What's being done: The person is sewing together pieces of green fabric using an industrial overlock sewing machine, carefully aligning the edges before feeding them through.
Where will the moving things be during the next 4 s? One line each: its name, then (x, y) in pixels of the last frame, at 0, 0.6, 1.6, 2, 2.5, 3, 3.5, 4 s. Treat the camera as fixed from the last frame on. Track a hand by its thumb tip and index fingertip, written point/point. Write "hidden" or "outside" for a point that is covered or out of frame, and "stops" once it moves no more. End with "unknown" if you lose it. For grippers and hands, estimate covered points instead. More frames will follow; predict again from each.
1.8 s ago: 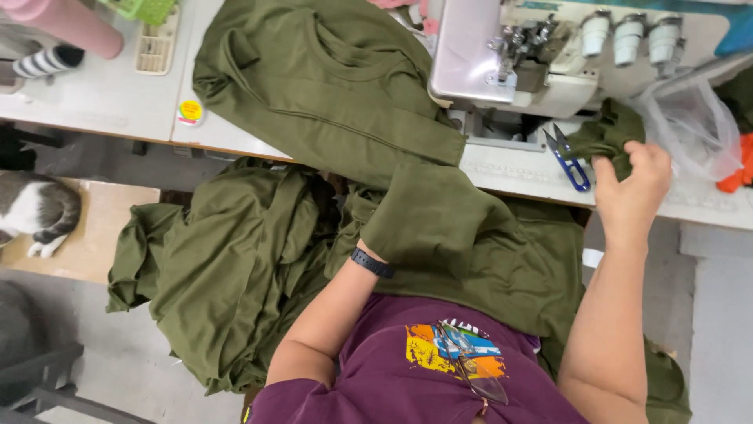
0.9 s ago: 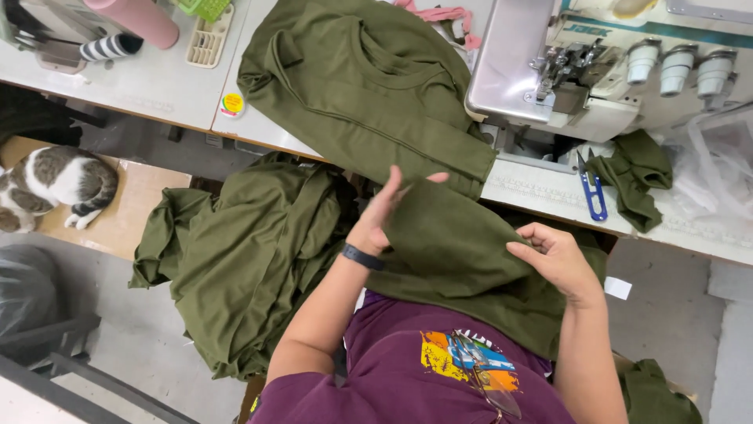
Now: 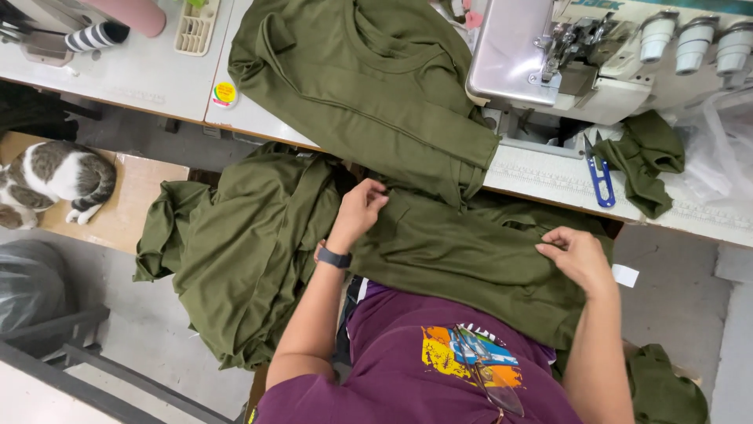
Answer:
olive green sleeve piece: (459, 241) (467, 241) (465, 211) (467, 137) (482, 160) (467, 258) (482, 259) (474, 244)
left hand: (386, 197)/(384, 189) (379, 204)/(377, 190) (350, 156)/(359, 159) (367, 74)/(371, 51) (352, 115)/(350, 100) (365, 251)/(374, 253) (364, 232)/(360, 232) (378, 200)/(374, 193)
right hand: (536, 250)/(541, 244) (554, 261)/(567, 242) (592, 241)/(600, 232) (611, 147)/(615, 137) (633, 201)/(673, 176) (578, 301)/(568, 288) (619, 293)/(617, 286) (581, 251)/(584, 245)

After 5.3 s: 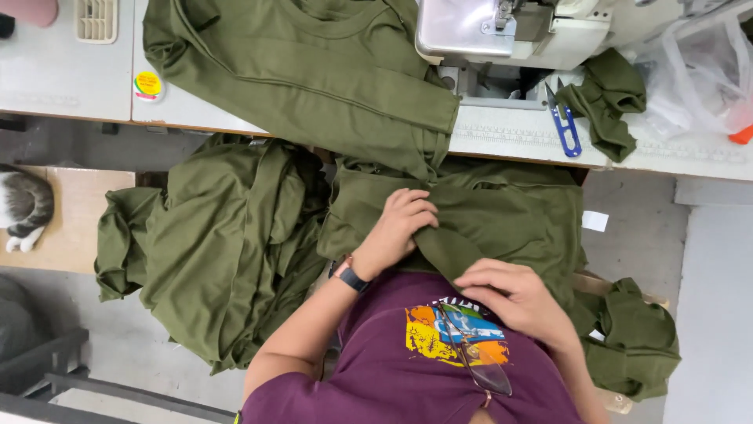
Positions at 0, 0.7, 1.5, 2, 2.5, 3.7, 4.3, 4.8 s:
olive green sleeve piece: (453, 241) (461, 209) (475, 82) (479, 58) (474, 100) (468, 109) (464, 114) (461, 111)
left hand: (412, 234)/(435, 224) (360, 188)/(361, 188) (326, 21)/(328, 8) outside (481, 61)/(526, 30) (503, 15)/(496, 24) (518, 22)/(508, 21) (518, 22)/(509, 21)
right hand: (467, 288)/(456, 286) (578, 188)/(583, 178) (669, 75)/(663, 87) (664, 57)/(662, 66) (538, 53)/(541, 41) (299, 212)/(322, 196) (295, 199)/(331, 196) (308, 229)/(340, 218)

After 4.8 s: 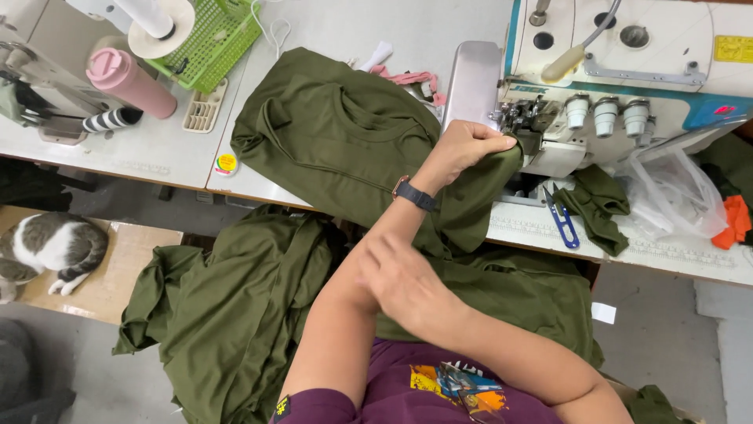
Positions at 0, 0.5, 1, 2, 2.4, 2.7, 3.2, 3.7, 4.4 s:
olive green sleeve piece: (473, 200) (472, 201) (477, 214) (468, 253) (477, 247) (478, 238) (464, 226) (460, 228) (465, 183)
left hand: (513, 143)/(507, 142) (512, 146)/(505, 142) (510, 184)/(511, 177) (480, 225)/(482, 219) (482, 228)/(481, 223) (481, 213)/(478, 212) (461, 201)/(456, 202) (448, 201)/(441, 203) (486, 139)/(473, 136)
right hand: (349, 275)/(374, 271) (357, 311)/(367, 309) (506, 192)/(527, 177) (497, 246)/(506, 251) (506, 242)/(507, 245) (509, 241)/(513, 240) (497, 228)/(502, 225) (491, 216)/(498, 218) (491, 171)/(490, 169)

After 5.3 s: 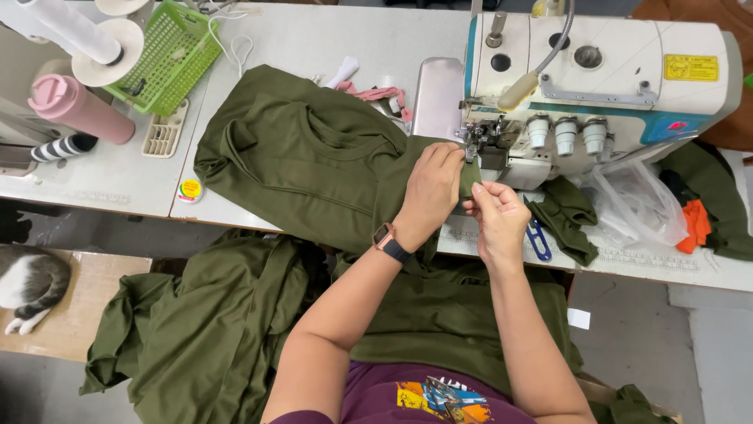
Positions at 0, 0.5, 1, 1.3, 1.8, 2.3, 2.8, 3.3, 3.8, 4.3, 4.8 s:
olive green sleeve piece: (406, 183) (406, 177) (408, 161) (410, 147) (429, 127) (415, 156) stops
olive green sleeve piece: (438, 320) (438, 320) (438, 320) (438, 320) (438, 320) (438, 320) (438, 320) (437, 311) (446, 308) (419, 333) (419, 343)
left hand: (462, 162)/(463, 155) (465, 182)/(464, 175) (462, 154)/(463, 153) (461, 138)/(462, 138) (445, 135)/(441, 125) (343, 182)/(346, 181) (401, 333)/(402, 327) (351, 279)/(350, 257) (359, 286)/(362, 258) (366, 287)/(371, 286) (367, 289)/(374, 292)
right hand: (477, 186)/(481, 183) (470, 184)/(479, 182) (471, 164)/(480, 169) (475, 171)/(482, 173) (512, 267)/(512, 266) (512, 284)/(510, 281) (546, 318)/(548, 313) (525, 305)/(537, 303) (557, 306)/(563, 297) (553, 388)/(535, 395) (571, 386)/(556, 386)

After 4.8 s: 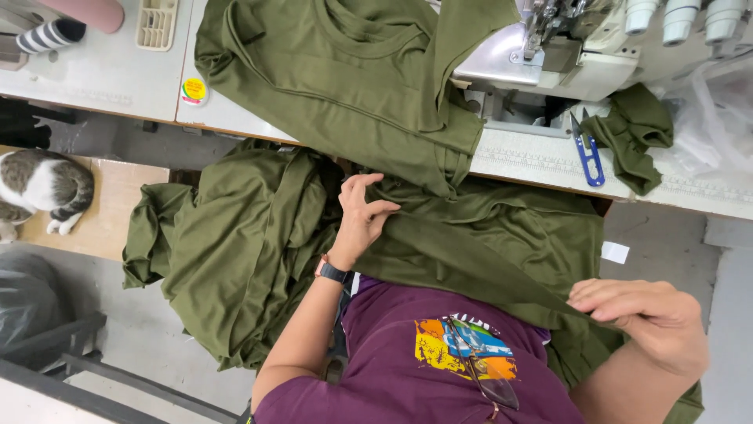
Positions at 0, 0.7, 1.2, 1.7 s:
olive green sleeve piece: (471, 261) (502, 257) (427, 244) (425, 245)
left hand: (391, 206)/(398, 209) (408, 173)/(411, 171) (399, 180)/(394, 157) (450, 188)/(461, 149)
right hand: (612, 316)/(595, 315) (544, 344)/(523, 348) (489, 322)/(473, 324) (448, 262)/(437, 263)

